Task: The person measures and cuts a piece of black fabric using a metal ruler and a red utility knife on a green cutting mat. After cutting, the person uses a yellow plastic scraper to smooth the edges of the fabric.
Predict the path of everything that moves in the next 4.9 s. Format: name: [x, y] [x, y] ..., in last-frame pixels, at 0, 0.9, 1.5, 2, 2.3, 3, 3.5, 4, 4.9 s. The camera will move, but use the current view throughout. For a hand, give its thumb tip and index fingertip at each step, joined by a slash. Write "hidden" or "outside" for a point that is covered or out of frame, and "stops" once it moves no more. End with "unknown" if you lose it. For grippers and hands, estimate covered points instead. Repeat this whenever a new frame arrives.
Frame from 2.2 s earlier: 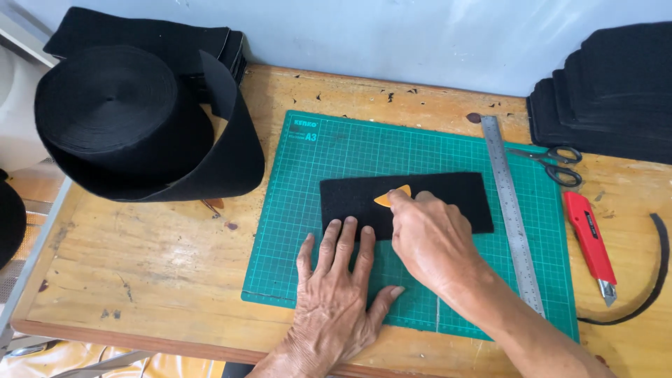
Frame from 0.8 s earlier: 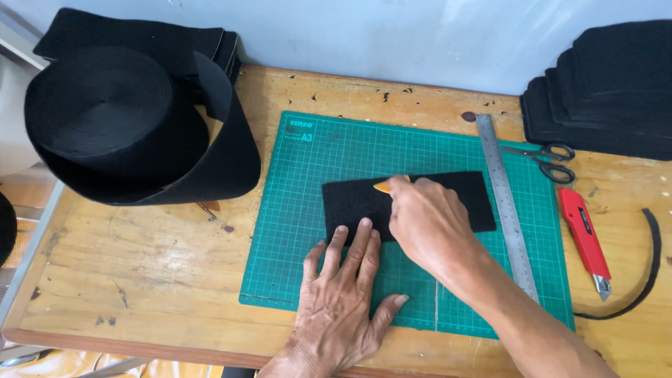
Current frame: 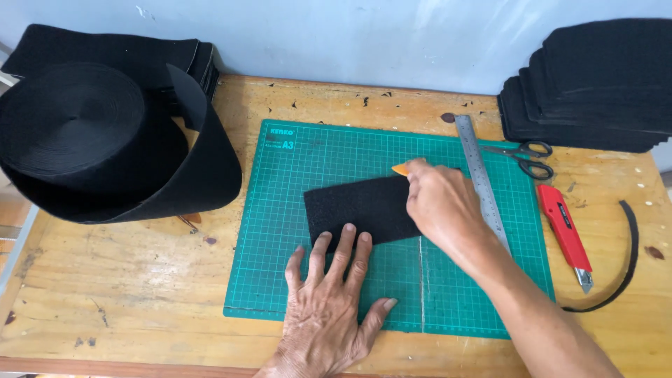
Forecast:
rectangular black fabric piece: [386, 208] [386, 217] [389, 213] [368, 222] [368, 221] [364, 218] stops
yellow plastic scraper: [407, 170] [420, 158] [426, 148] [394, 238] [386, 153] [380, 207] [366, 151] [361, 204] [352, 205]
left hand: [393, 301]/[366, 235] [415, 322]/[387, 246] [417, 320]/[384, 243] [427, 348]/[388, 264] [424, 343]/[387, 267] [416, 337]/[389, 265] [414, 331]/[388, 264] [410, 330]/[389, 268] [407, 332]/[391, 274]
right hand: [418, 180]/[407, 173] [429, 159]/[419, 163] [436, 153]/[428, 154] [400, 262]/[390, 231] [394, 175]/[383, 157] [386, 232]/[376, 199] [375, 155]/[367, 148] [371, 223]/[359, 199] [360, 227]/[350, 199]

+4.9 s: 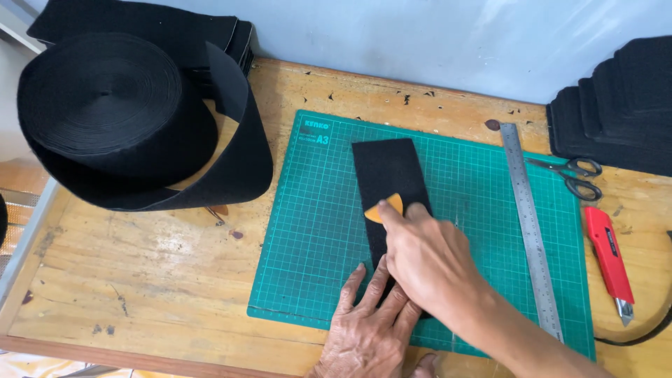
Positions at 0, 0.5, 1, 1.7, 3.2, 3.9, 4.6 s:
rectangular black fabric piece: [399, 226] [404, 231] [412, 246] [417, 219] [435, 219] [453, 240] [426, 203]
yellow plastic scraper: [386, 210] [361, 134] [496, 166] hidden [520, 175] stops
left hand: [443, 352]/[425, 288] [452, 364]/[421, 281] [453, 358]/[424, 271] [391, 263]/[373, 239] [425, 154]/[380, 130] [445, 165]/[434, 165] [394, 180]/[405, 154]
right hand: [393, 233]/[384, 203] [371, 135]/[364, 143] [500, 184]/[502, 170] [479, 195]/[466, 196] [476, 236]/[470, 239] [497, 190]/[496, 182] [505, 198]/[503, 192]

